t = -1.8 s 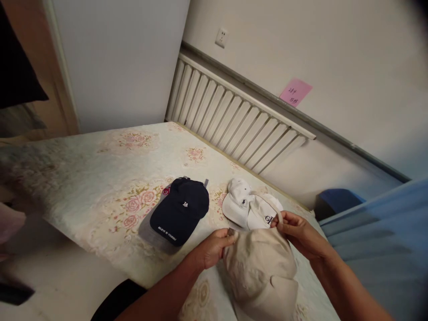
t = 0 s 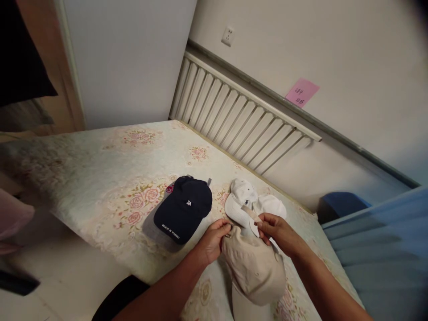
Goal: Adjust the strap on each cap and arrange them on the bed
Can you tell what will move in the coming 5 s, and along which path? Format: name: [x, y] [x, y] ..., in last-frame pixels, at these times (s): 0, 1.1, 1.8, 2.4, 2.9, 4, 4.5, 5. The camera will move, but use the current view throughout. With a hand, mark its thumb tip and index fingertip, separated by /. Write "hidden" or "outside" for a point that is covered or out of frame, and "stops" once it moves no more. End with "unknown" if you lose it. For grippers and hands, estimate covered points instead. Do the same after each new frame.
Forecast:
beige baseball cap: [254, 271] [264, 282] outside outside outside outside outside outside
left hand: [233, 227]/[232, 226] [235, 235]/[233, 233] [288, 266]/[280, 264] [321, 293]/[310, 285] [337, 310]/[325, 305] [340, 311]/[332, 304] [327, 316]/[321, 304] [330, 317]/[323, 310]
right hand: [256, 222]/[258, 228] [276, 226]/[278, 234] [358, 276]/[353, 285] outside outside outside outside outside

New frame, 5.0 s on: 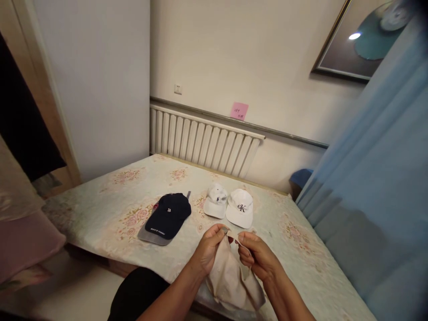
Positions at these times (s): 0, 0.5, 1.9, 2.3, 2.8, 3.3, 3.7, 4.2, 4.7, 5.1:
beige baseball cap: [233, 279] [231, 279] [230, 283] [231, 283] [232, 285] [231, 288] [237, 288] [238, 288] [236, 281] [234, 281]
left hand: [225, 231]/[227, 231] [225, 232]/[226, 231] [230, 237]/[229, 236] [231, 238]/[230, 239] [233, 242]/[231, 241] [234, 252]/[234, 242] [237, 254]/[238, 244] [242, 245]/[236, 250] [229, 242]/[224, 244] [224, 243]/[219, 244]
right hand: [239, 236]/[241, 243] [238, 237]/[238, 244] [233, 238]/[233, 248] [235, 245]/[236, 242] [233, 246]/[234, 240] [234, 253]/[233, 249] [243, 255]/[238, 251] [246, 254]/[242, 249] [253, 253]/[250, 245] [253, 248]/[249, 246]

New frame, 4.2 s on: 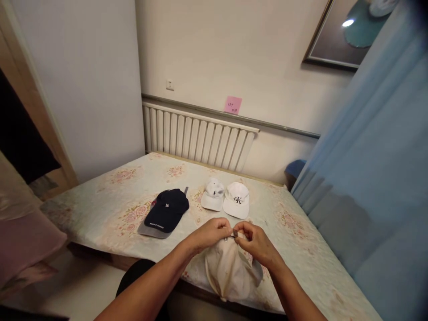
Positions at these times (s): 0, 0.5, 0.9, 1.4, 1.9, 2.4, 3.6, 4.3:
beige baseball cap: [231, 269] [229, 264] [228, 264] [223, 273] [223, 276] [223, 276] [225, 270] [224, 278]
left hand: [233, 231]/[229, 236] [222, 230]/[218, 232] [217, 231]/[213, 232] [224, 237]/[220, 238] [223, 240]/[220, 240] [219, 240]/[216, 240] [214, 238]/[208, 236] [225, 245]/[221, 243]
right hand: [239, 239]/[234, 235] [245, 238]/[242, 232] [245, 234]/[242, 232] [228, 243]/[226, 234] [230, 244]/[227, 243] [231, 245]/[228, 244] [239, 240]/[239, 241] [232, 246]/[230, 243]

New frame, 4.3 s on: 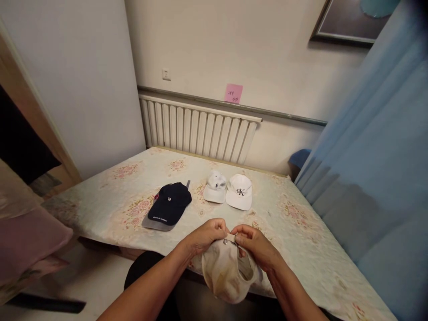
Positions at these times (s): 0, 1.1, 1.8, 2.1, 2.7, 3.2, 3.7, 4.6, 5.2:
beige baseball cap: [227, 269] [228, 272] [228, 274] [230, 277] [231, 280] [229, 281] [228, 281] [225, 279] [236, 222]
left hand: [227, 237]/[224, 235] [228, 239]/[226, 238] [228, 245]/[226, 242] [226, 244]/[228, 240] [217, 253]/[231, 242] [228, 256]/[233, 248] [229, 255]/[232, 247] [229, 249]/[231, 242] [214, 214]/[217, 213]
right hand: [234, 237]/[232, 235] [234, 241]/[235, 238] [235, 244]/[236, 240] [235, 247]/[232, 241] [236, 255]/[228, 245] [236, 255]/[229, 250] [233, 254]/[237, 254] [230, 255]/[229, 253] [256, 195]/[258, 195]

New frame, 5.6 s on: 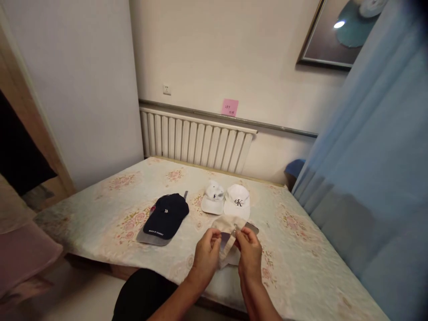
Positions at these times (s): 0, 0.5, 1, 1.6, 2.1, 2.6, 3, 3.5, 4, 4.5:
beige baseball cap: [231, 237] [224, 241] [223, 243] [224, 241] [225, 241] [230, 243] [234, 249] stops
left hand: [220, 238]/[221, 235] [223, 246]/[222, 239] [219, 247]/[218, 252] [221, 254]/[218, 259] [219, 252]/[218, 260] [223, 257]/[221, 266] [228, 260]/[227, 268] [229, 257]/[228, 263] [232, 259]/[230, 265] [229, 255]/[226, 261]
right hand: [237, 230]/[239, 228] [223, 249]/[223, 244] [228, 246]/[228, 241] [226, 248]/[226, 243] [226, 254]/[224, 249] [234, 258]/[233, 252] [234, 258]/[234, 253] [237, 260]/[236, 255] [238, 262]/[237, 260] [237, 268]/[235, 257]

